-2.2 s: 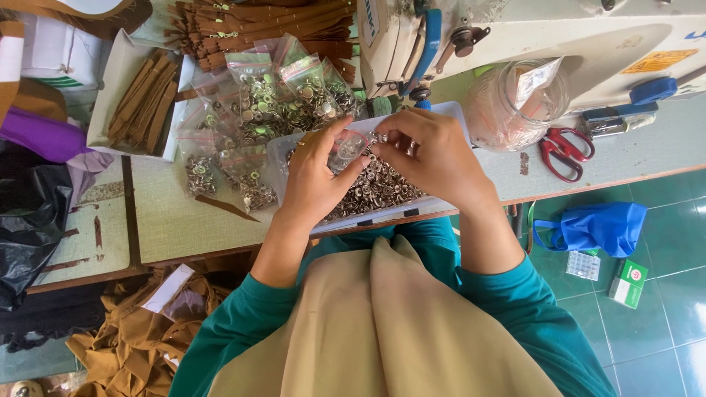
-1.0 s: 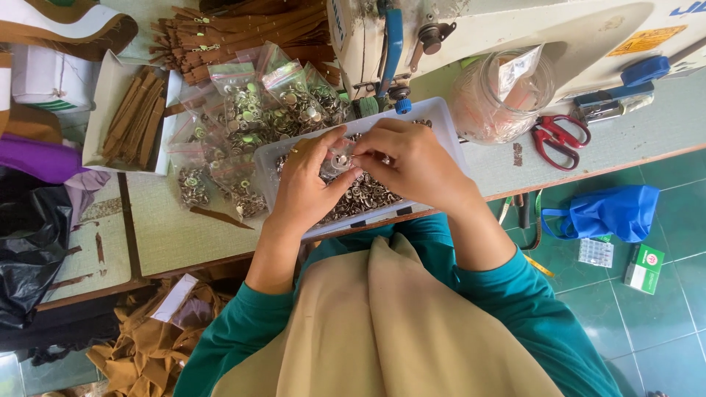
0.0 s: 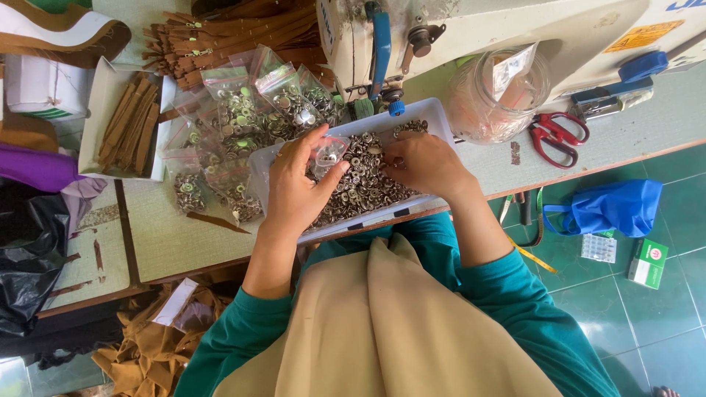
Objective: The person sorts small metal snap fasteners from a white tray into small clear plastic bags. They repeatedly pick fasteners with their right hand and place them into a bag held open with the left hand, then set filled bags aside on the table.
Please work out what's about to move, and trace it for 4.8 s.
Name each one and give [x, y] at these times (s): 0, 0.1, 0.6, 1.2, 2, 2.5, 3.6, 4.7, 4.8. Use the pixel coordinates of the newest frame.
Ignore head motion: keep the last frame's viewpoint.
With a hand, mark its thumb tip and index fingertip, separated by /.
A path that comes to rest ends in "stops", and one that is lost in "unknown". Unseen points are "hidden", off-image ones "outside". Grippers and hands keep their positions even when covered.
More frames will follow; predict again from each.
left hand: [347, 164]/[325, 128] [347, 164]/[325, 127] [345, 163]/[325, 127] [344, 164]/[324, 127] [352, 168]/[334, 131] [352, 174]/[337, 135] [342, 161]/[327, 132] stops
right hand: [385, 169]/[388, 166] [384, 169]/[389, 165] [386, 170]/[388, 170] [379, 170]/[377, 172] [348, 152]/[344, 149] [349, 172]/[346, 171] [412, 163]/[411, 155] [363, 185]/[356, 173] [338, 215]/[332, 206]

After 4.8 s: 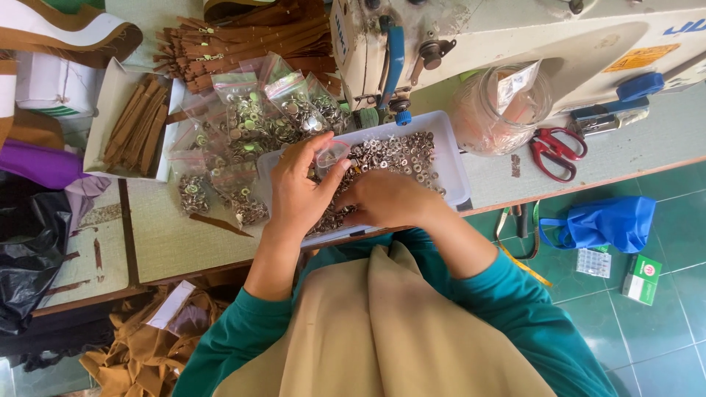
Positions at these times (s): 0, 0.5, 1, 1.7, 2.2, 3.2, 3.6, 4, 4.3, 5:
small clear zip bag: [330, 158] [330, 156] [332, 146] [336, 141] [337, 143] [338, 147] [333, 142] [309, 154] [309, 158] [315, 163]
left hand: [347, 163]/[332, 136] [347, 158]/[330, 132] [350, 150]/[334, 123] [355, 145]/[340, 116] [354, 144]/[338, 118] [357, 157]/[344, 119] [348, 150]/[333, 117] [327, 161]/[305, 125] [326, 166]/[305, 131] [332, 170]/[315, 139]
right hand: [343, 220]/[337, 211] [394, 160]/[386, 153] [381, 161]/[375, 158] [361, 176]/[362, 174] [375, 155]/[369, 152] [362, 142]/[362, 134] [371, 150]/[364, 145] [360, 153]/[363, 153] [359, 154]/[363, 154] [362, 169]/[355, 161]

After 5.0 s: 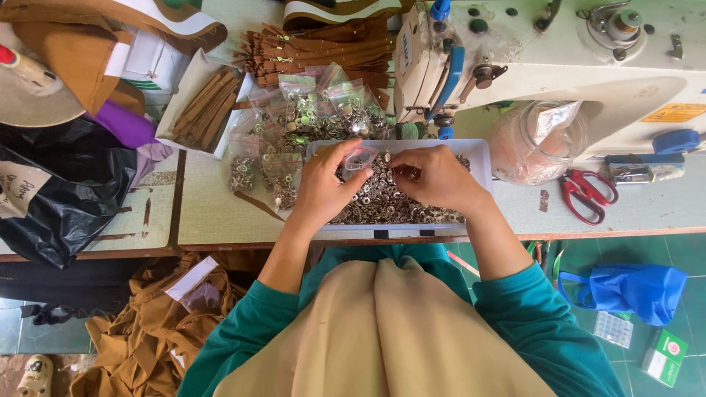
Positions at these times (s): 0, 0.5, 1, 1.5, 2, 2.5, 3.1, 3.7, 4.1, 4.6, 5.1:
small clear zip bag: [356, 163] [354, 160] [337, 153] [338, 150] [337, 146] [347, 152] [341, 148] stops
left hand: [370, 172]/[360, 142] [370, 172]/[357, 140] [351, 153]/[340, 130] [354, 151]/[336, 126] [353, 150]/[333, 123] [361, 157]/[344, 126] [357, 152]/[338, 122] stops
right hand: [397, 177]/[391, 169] [368, 152]/[362, 142] [374, 202]/[359, 182] [394, 183]/[389, 185] [379, 173]/[376, 172] [390, 154]/[380, 156] [378, 172]/[372, 172] [369, 182]/[367, 183] [361, 170]/[359, 171] [353, 170]/[357, 165] [356, 173]/[358, 167]

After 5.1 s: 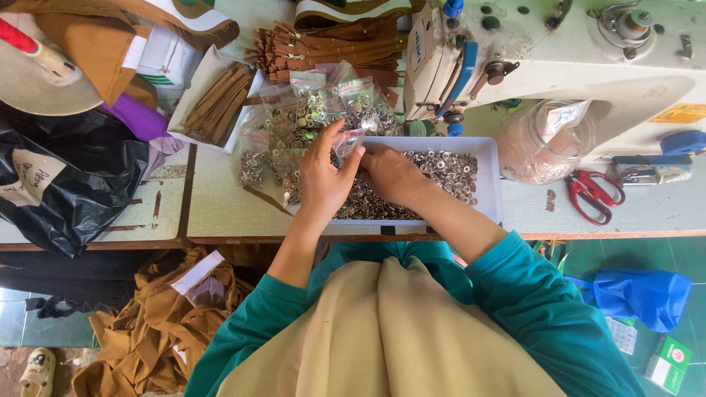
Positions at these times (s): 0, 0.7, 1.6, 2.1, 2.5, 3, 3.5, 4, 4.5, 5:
right hand: [362, 172]/[363, 166] [370, 173]/[370, 176] [380, 141]/[374, 140] [382, 178]/[379, 177] [384, 146]/[375, 148] [391, 144]/[383, 146] [390, 167]/[389, 168] [383, 171]/[386, 175] [382, 174]/[379, 172] [361, 146]/[358, 140]

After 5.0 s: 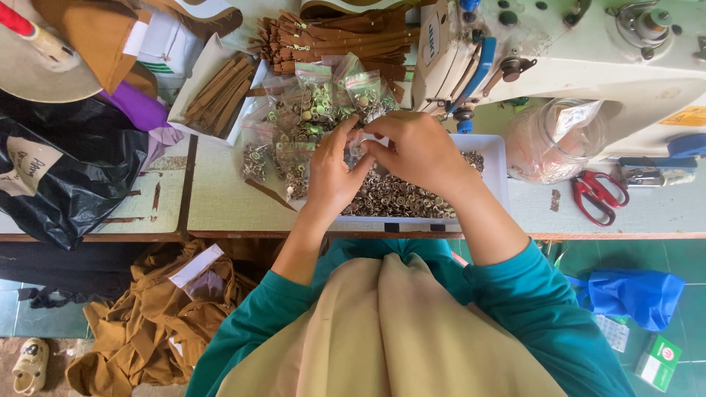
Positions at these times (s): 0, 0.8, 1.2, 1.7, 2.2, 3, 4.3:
right hand: [368, 140]/[365, 134] [391, 186]/[391, 186] [392, 172]/[387, 174] [367, 173]/[370, 173] [361, 186]/[363, 188] [370, 183]/[370, 186] [352, 204]/[363, 196]

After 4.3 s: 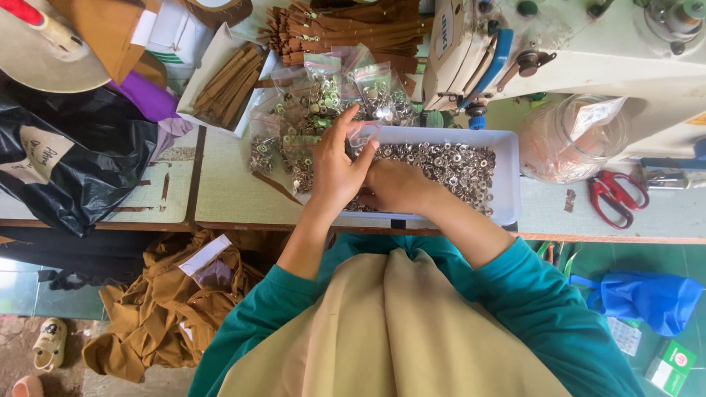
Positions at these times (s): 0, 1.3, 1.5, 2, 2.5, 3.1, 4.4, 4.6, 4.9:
right hand: [361, 200]/[372, 193] [376, 130]/[371, 128] [377, 127]/[371, 126] [370, 192]/[373, 194] [361, 195]/[372, 192] [378, 183]/[376, 184] [397, 169]/[389, 168] [408, 166]/[398, 167] [380, 173]/[380, 166]

